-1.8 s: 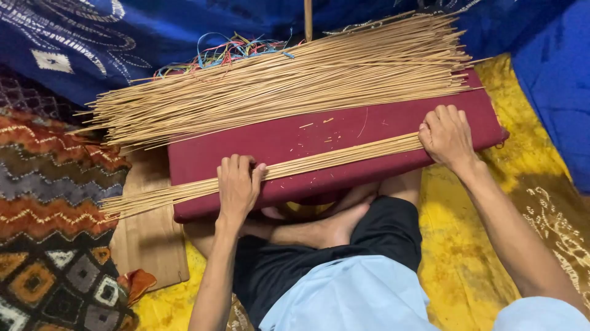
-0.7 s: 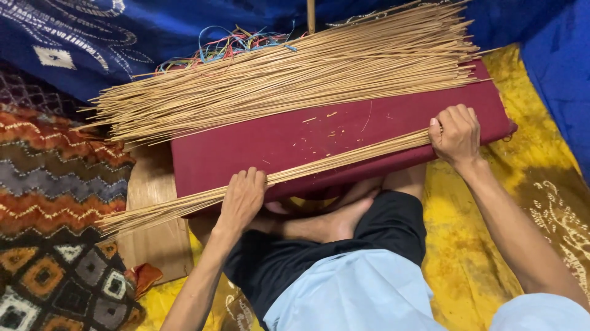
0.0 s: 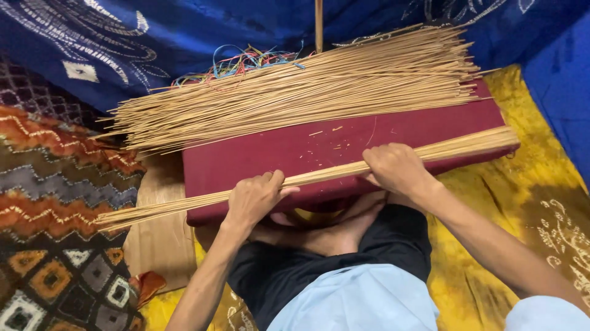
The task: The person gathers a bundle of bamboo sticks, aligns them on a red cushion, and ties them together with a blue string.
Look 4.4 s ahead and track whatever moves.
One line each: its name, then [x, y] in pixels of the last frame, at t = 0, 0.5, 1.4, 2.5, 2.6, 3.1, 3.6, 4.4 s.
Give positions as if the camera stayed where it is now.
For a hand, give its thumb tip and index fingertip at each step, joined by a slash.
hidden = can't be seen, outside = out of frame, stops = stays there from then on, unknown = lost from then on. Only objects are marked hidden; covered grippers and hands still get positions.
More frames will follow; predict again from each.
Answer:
small bundle of bamboo sticks: [309, 178] [356, 161] [379, 162] [359, 165] [358, 162] [367, 168] [310, 182] [247, 191]
left hand: [296, 190]/[275, 185] [219, 194]/[211, 193] [254, 191]/[245, 188] [305, 184]/[286, 182] [299, 181]/[285, 175] [303, 186]/[288, 181] [314, 186]/[304, 183] [318, 172]/[316, 175]
right hand: [368, 175]/[372, 161] [410, 159]/[417, 151] [383, 169]/[387, 162] [415, 165]/[418, 150] [411, 163]/[416, 152] [418, 164]/[421, 157] [418, 173]/[418, 159] [426, 139]/[439, 155]

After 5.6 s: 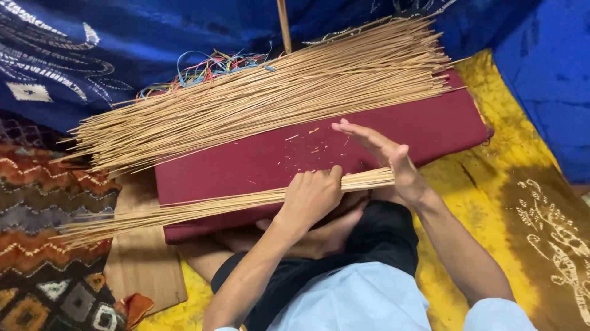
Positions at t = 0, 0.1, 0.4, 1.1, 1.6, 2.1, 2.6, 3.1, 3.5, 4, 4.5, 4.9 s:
small bundle of bamboo sticks: [235, 202] [235, 203] [233, 203] [221, 210] [189, 204] [149, 199] [128, 194] [145, 180] [159, 177] [172, 178] [174, 172] [176, 183]
blue string: [207, 66] [207, 66] [207, 66] [207, 66] [207, 66] [207, 66] [207, 66] [208, 69] [207, 71] [206, 72] [230, 60] [247, 69]
left hand: [327, 187]/[330, 183] [324, 187]/[328, 182] [333, 184]/[334, 181] [337, 184]/[336, 181] [313, 184]/[282, 179] [255, 154]/[242, 167] [222, 144]/[218, 160] [221, 134]/[220, 152] [228, 132]/[228, 152] [237, 136]/[233, 151] [221, 123]/[220, 119] [239, 128]/[241, 141]
right hand: [417, 148]/[342, 126] [437, 143]/[354, 119] [420, 147]/[340, 129] [364, 181]/[366, 175] [355, 166]/[365, 163] [302, 154]/[306, 139] [257, 75]/[260, 74] [259, 71]/[260, 69] [250, 71]/[251, 69] [251, 68]/[254, 69] [266, 43]/[267, 46] [289, 66]/[285, 66]

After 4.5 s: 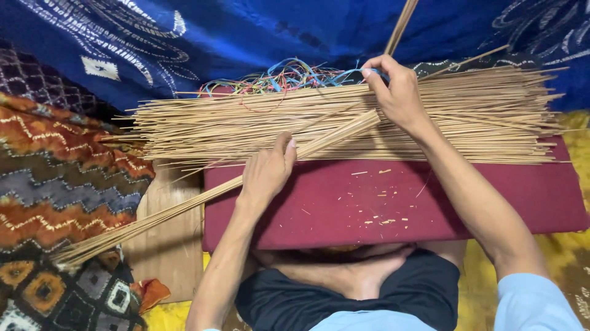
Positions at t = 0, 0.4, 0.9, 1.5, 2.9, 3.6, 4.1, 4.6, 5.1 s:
small bundle of bamboo sticks: [230, 185] [234, 201] [286, 229] [306, 228] [300, 243] [297, 236] [305, 243] stops
blue string: [318, 78] [342, 97] [368, 196] [393, 229] [483, 262] [424, 232] [448, 247] [578, 257] outside
left hand: [292, 145]/[288, 135] [315, 158]/[306, 166] [383, 204]/[365, 216] [387, 206]/[367, 221] [409, 237]/[375, 235] [405, 247]/[404, 225] [417, 248]/[416, 235] [464, 274]/[413, 237] [470, 265]/[418, 238]
right hand: [366, 70]/[364, 73] [391, 106]/[386, 104] [420, 233]/[422, 226] [428, 285]/[421, 284] [478, 260]/[513, 236] [474, 230]/[473, 229] [458, 267]/[477, 245] [560, 253]/[558, 286] outside/[579, 265]

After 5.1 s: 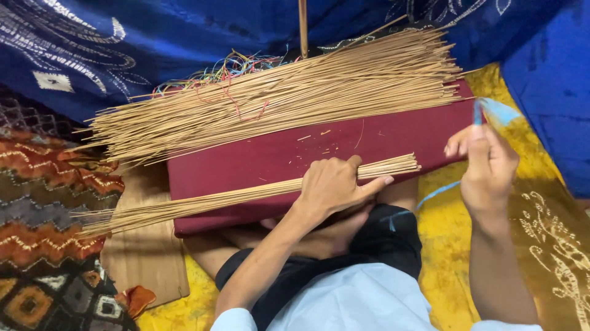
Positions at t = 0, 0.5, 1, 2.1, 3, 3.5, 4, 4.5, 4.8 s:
blue string: [478, 124] [414, 112] [392, 164] [364, 183] [381, 156] [367, 180] [370, 183] [371, 181] [374, 162]
left hand: [387, 179]/[351, 174] [371, 188]/[361, 178] [382, 172]/[361, 171] [364, 157]/[352, 176] [366, 160]/[357, 170] [363, 152]/[357, 172] [376, 156]/[370, 177] [376, 157]/[368, 172] [374, 162]/[365, 174]
right hand: [478, 127]/[458, 155] [419, 117]/[416, 144] [403, 176]/[408, 203] [364, 192]/[371, 216] [381, 130]/[412, 140] [367, 202]/[368, 215] [361, 207]/[362, 221] [369, 201]/[371, 219] [376, 184]/[374, 191]

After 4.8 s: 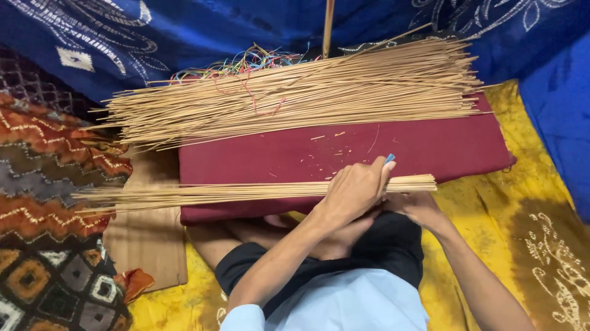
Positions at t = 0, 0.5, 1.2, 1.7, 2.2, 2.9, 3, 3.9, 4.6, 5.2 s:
small bundle of bamboo sticks: [258, 191] [263, 186] [258, 185] [265, 188] [254, 190] [262, 176] [262, 176] [249, 176] [264, 177] [266, 171]
blue string: [388, 167] [397, 162] [383, 182] [392, 180] [392, 175] [387, 189] [387, 187] [383, 185] [386, 188] [388, 166]
left hand: [390, 167]/[378, 177] [395, 163]/[384, 170] [391, 157]/[384, 176] [396, 174]/[380, 183] [388, 171]/[390, 158] [389, 157]/[377, 168] [391, 157]/[376, 172] [391, 160]/[378, 174] [397, 159]/[386, 177] [396, 144]/[391, 158]
right hand: [387, 189]/[383, 197] [408, 166]/[408, 178] [379, 198]/[371, 191] [381, 214]/[377, 224] [408, 151]/[404, 164] [386, 219]/[380, 222] [383, 219]/[377, 215] [386, 210]/[383, 217] [384, 210]/[379, 224] [394, 187]/[403, 186]

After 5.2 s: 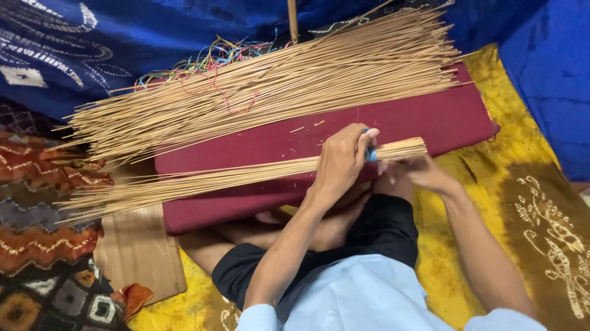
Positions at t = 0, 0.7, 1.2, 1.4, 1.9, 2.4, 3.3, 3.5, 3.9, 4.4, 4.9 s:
small bundle of bamboo sticks: [244, 175] [233, 182] [231, 182] [229, 183] [213, 187] [226, 184] [224, 193] stops
blue string: [371, 154] [375, 161] [384, 161] [368, 160] [379, 160] [375, 154] [367, 154] [367, 151] [369, 157] [372, 158] [367, 160]
left hand: [375, 131]/[372, 145] [379, 153]/[373, 164] [384, 152]/[375, 165] [378, 140]/[377, 158] [371, 153]/[375, 142] [360, 154]/[362, 149] [366, 153]/[369, 155] [366, 152]/[368, 156] [369, 157]/[365, 159] [365, 152]/[366, 149] [364, 155]/[364, 155]
right hand: [379, 173]/[389, 171] [391, 143]/[386, 156] [373, 169]/[382, 167] [373, 170]/[378, 169] [377, 161]/[377, 162] [370, 150]/[371, 153] [371, 154]/[370, 130] [371, 159]/[372, 129] [371, 153]/[366, 149] [374, 150]/[369, 149] [377, 152]/[374, 148]

